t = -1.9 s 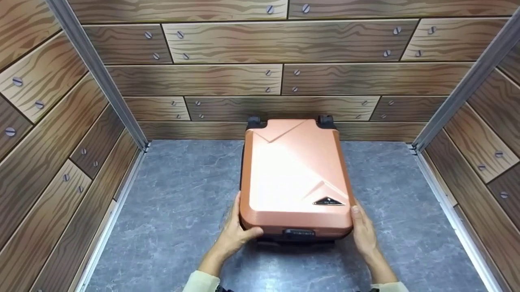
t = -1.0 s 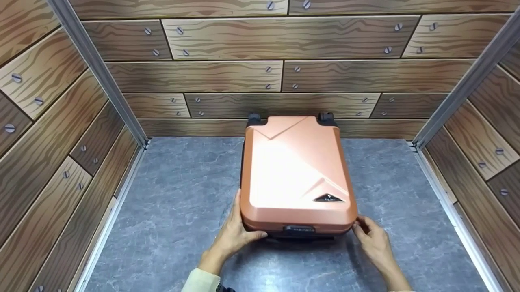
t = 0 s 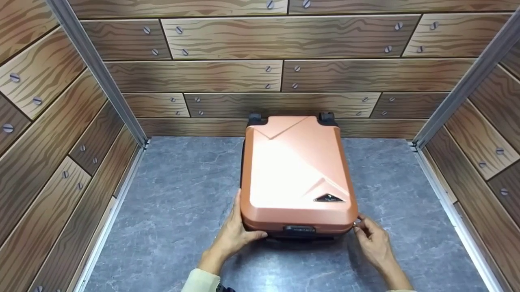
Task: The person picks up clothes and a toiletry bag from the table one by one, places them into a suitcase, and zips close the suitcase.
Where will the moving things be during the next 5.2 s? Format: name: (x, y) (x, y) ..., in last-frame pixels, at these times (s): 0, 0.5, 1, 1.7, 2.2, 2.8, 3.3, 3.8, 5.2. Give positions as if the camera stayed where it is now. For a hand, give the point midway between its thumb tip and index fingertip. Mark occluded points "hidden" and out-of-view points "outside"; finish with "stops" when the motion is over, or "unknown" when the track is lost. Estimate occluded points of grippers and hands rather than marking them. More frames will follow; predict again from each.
right hand: (360, 231) (359, 235) (357, 234) (357, 236) (355, 240) (351, 242) (345, 245) stops

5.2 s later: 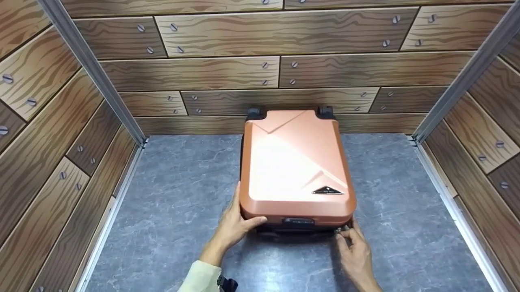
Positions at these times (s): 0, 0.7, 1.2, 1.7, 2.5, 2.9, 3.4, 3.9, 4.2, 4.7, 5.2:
right hand: (342, 238) (332, 239) (333, 235) (330, 238) (324, 238) (315, 238) (313, 239) (312, 240) (309, 240) (298, 236) (297, 236)

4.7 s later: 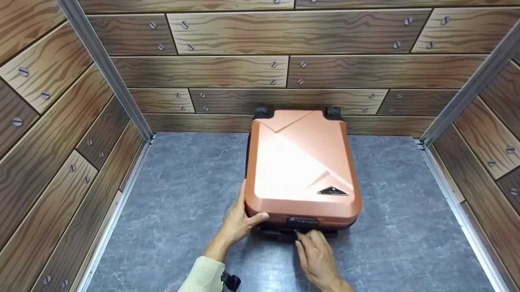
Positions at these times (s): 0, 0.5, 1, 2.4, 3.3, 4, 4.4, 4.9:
left hand: (264, 198) (264, 198) (264, 197) (263, 197) (261, 194) (258, 188) (257, 181) (259, 185)
right hand: (303, 236) (301, 236) (298, 237) (276, 237) (289, 235) (360, 229) (370, 201) (360, 197)

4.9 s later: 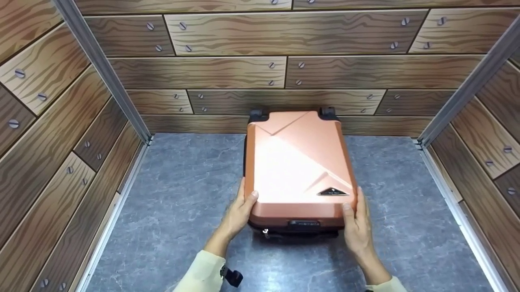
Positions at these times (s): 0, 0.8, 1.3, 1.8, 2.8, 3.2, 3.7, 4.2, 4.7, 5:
rose-gold hard-shell suitcase: (299, 171) (290, 177) (290, 177) (291, 177) (295, 177) (295, 177) (293, 177) (290, 177) stops
left hand: (258, 186) (267, 210) (268, 214) (251, 192) (238, 146) (239, 148) (235, 156) (232, 168) (234, 182) (235, 185)
right hand: (358, 197) (360, 178) (362, 173) (364, 183) (346, 209) (346, 208) (349, 201) (352, 189) (354, 174) (356, 174)

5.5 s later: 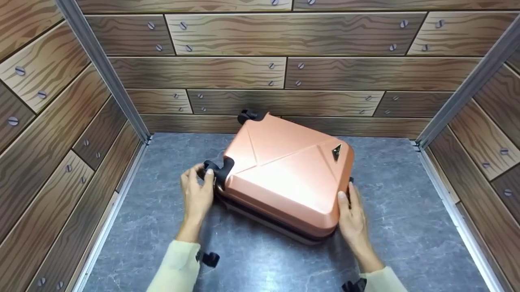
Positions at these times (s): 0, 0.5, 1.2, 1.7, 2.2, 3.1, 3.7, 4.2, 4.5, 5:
left hand: (218, 171) (224, 162) (229, 179) (240, 189) (242, 199) (242, 199) (243, 200) (237, 194) (233, 197) (233, 199)
right hand: (352, 189) (348, 196) (352, 179) (355, 175) (355, 199) (354, 207) (353, 218) (353, 218) (354, 222) (353, 227)

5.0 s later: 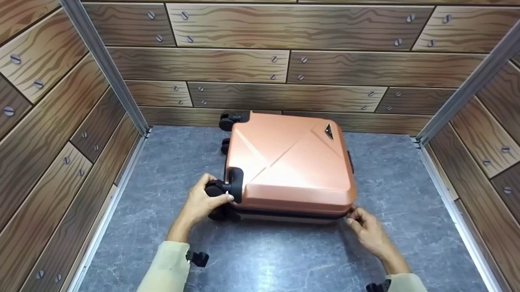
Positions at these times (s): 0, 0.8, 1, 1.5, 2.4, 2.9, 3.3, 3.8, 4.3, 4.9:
right hand: (353, 223) (350, 226) (349, 225) (352, 224) (339, 225) (331, 229) stops

